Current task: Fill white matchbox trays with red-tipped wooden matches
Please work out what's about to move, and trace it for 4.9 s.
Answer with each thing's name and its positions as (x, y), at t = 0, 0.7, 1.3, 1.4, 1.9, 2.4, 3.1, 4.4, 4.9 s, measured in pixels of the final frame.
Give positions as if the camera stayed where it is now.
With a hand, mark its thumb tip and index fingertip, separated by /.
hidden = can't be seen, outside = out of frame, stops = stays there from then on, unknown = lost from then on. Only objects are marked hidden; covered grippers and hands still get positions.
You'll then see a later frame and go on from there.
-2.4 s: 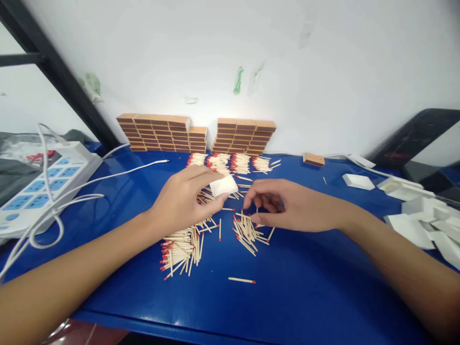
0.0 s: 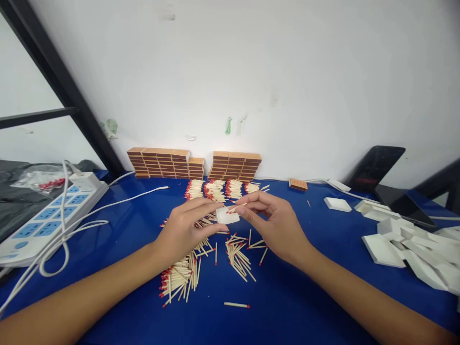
small bunch of red-tipped matches: hidden (240, 243) (240, 228) (241, 223) (233, 221) (234, 218) hidden hidden hidden
left hand: (227, 230)/(227, 205) (225, 220)/(221, 204) (224, 222)/(222, 202) (225, 225)/(224, 203) (229, 237)/(229, 210) (231, 239)/(230, 212) (228, 226)/(222, 197) stops
right hand: (237, 207)/(238, 206) (224, 248)/(246, 249) (238, 230)/(245, 235) (240, 226)/(244, 229) (234, 226)/(238, 225) (235, 222)/(234, 225) (240, 215)/(243, 218) (241, 226)/(245, 230) (244, 219)/(248, 221)

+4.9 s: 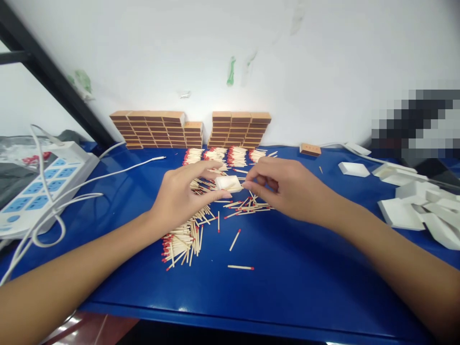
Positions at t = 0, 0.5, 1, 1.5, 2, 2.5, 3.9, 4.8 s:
white matchbox tray: (228, 183) (226, 184) (227, 184) (228, 186) (228, 185) (228, 188) (231, 200) (230, 187)
left hand: (230, 197)/(224, 166) (228, 195)/(224, 167) (229, 195)/(224, 167) (229, 196)/(224, 168) (230, 197)/(224, 169) (232, 197)/(225, 168) (236, 217)/(236, 184) (230, 199)/(225, 173)
right hand: (247, 186)/(251, 188) (247, 210)/(252, 210) (240, 201)/(248, 207) (249, 214)/(256, 213) (249, 210)/(255, 209) (250, 202)/(257, 206) (240, 202)/(243, 204) (250, 242)/(240, 245)

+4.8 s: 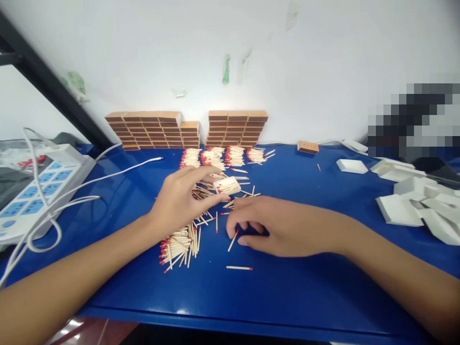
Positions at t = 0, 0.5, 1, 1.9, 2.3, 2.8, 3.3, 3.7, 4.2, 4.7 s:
white matchbox tray: (227, 186) (230, 188) (230, 188) (230, 201) (226, 188) (226, 193) (227, 193) (223, 183) (224, 184) (226, 187)
red-tipped wooden match: (233, 241) (233, 241) (254, 232) hidden hidden hidden hidden hidden hidden hidden
left hand: (227, 199)/(222, 172) (228, 201)/(224, 173) (230, 201)/(226, 174) (237, 218)/(238, 183) (230, 201)/(224, 172) (229, 202)/(226, 179) (223, 201)/(228, 181) (219, 193)/(221, 170) (220, 193)/(221, 171) (224, 199)/(226, 178)
right hand: (248, 242)/(238, 245) (258, 212)/(264, 209) (248, 230)/(263, 226) (235, 200)/(238, 202) (240, 199)/(234, 198) (240, 201)/(238, 201) (241, 197)/(237, 195) (244, 208)/(229, 211) (238, 217)/(231, 221) (238, 220)/(234, 224)

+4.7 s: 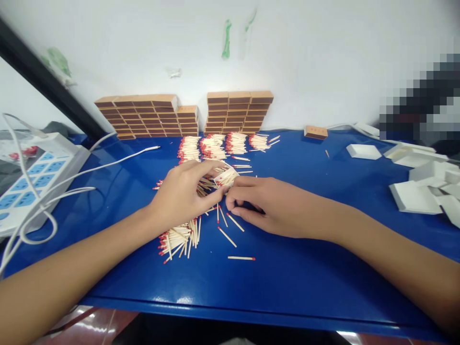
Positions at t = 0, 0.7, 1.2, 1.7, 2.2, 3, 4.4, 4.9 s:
white matchbox tray: (226, 176) (226, 178) (224, 169) (230, 176) (219, 165) (224, 168) (225, 171) (227, 177)
red-tipped wooden match: (236, 222) (225, 224) (225, 214) hidden hidden hidden hidden hidden
left hand: (224, 189)/(226, 167) (225, 189)/(228, 167) (220, 181)/(221, 156) (223, 187)/(227, 157) (215, 176)/(216, 151) (221, 179)/(220, 153) (221, 183)/(220, 157) (223, 187)/(225, 165)
right hand: (239, 210)/(235, 214) (234, 212)/(225, 214) (238, 209)/(242, 214) (248, 175)/(248, 177) (252, 207)/(254, 210) (225, 222)/(222, 222) (226, 223)/(223, 230) (224, 227)/(226, 228)

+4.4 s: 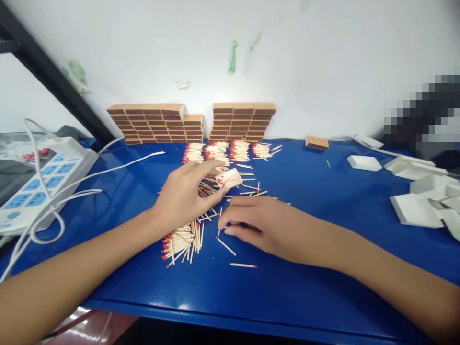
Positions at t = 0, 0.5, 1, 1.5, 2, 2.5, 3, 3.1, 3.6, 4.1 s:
white matchbox tray: (229, 179) (231, 185) (239, 194) stops
left hand: (225, 190)/(225, 165) (227, 194)/(229, 172) (227, 202)/(237, 187) (229, 204)/(238, 187) (228, 202)/(239, 187) (228, 202)/(240, 187) (231, 205)/(238, 196) (231, 205)/(238, 196) stops
right hand: (229, 230)/(226, 236) (227, 234)/(229, 235) (228, 233)/(234, 230) stops

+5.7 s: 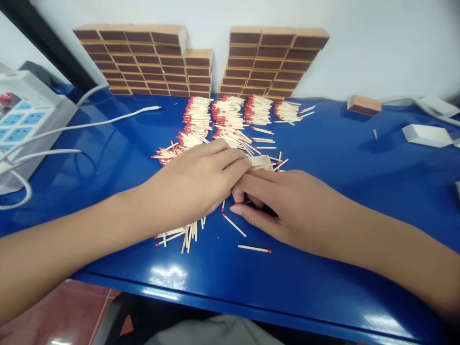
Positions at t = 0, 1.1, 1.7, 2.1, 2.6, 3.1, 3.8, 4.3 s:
left hand: (239, 182)/(247, 174) (244, 180)/(242, 176) (244, 180)/(247, 172) (244, 180)/(250, 170) (236, 183)/(245, 171) (228, 186)/(237, 180) (225, 188)/(237, 177) (226, 190)/(233, 187)

